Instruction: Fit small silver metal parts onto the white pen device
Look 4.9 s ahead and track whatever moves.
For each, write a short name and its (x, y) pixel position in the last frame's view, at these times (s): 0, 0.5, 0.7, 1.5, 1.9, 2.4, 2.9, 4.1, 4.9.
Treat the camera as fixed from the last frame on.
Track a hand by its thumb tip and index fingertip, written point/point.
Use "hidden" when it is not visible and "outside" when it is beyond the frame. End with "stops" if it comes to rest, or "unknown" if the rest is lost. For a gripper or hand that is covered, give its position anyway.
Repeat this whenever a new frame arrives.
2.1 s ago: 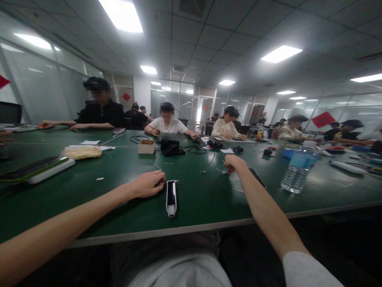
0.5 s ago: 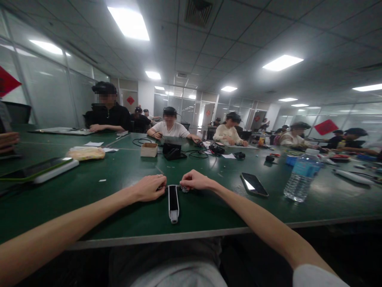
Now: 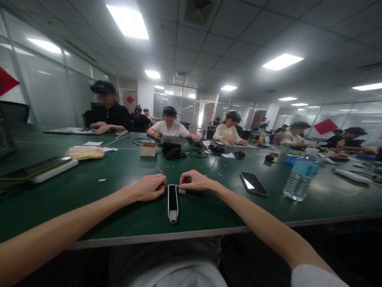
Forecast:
right hand: (180, 188)/(181, 187) (180, 185)/(181, 184) (180, 185)/(181, 184) (203, 176)/(205, 174) (207, 176)/(205, 177) (209, 176)/(206, 177) (206, 177)/(203, 177) (206, 178)/(204, 178) (205, 178)/(203, 175)

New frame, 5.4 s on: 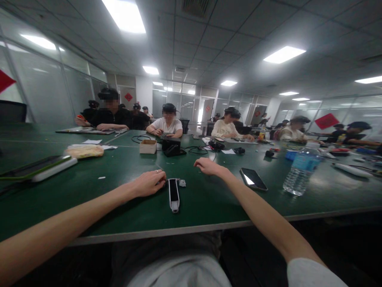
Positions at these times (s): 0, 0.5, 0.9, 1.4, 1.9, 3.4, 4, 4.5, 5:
right hand: (198, 166)/(195, 168) (182, 178)/(179, 178) (181, 182)/(178, 180) (180, 182)/(178, 180) (181, 181)/(178, 177) (213, 169)/(211, 165) (208, 171)/(204, 171) (205, 172)/(202, 171) (202, 173)/(200, 173)

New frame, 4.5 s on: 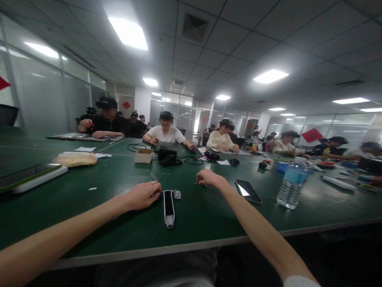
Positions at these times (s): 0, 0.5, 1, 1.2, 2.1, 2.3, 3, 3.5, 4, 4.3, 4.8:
left hand: (159, 194)/(159, 195) (159, 194)/(159, 195) (160, 189)/(160, 189) (163, 187)/(163, 185) (158, 191)/(158, 190) (157, 195)/(157, 192) (160, 193)/(159, 195) (160, 193)/(160, 193) stops
right hand: (201, 184)/(198, 183) (198, 185)/(197, 185) (188, 176)/(188, 176) (175, 182)/(173, 182) (174, 187)/(172, 185) (178, 188)/(177, 188) (177, 193)/(176, 193) stops

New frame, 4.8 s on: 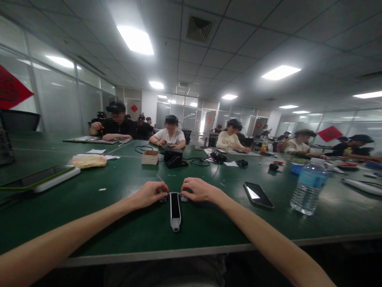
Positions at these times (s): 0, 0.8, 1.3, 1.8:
right hand: (184, 193)/(183, 193) (211, 186)/(210, 183) (202, 186)/(205, 187) (188, 191)/(190, 192)

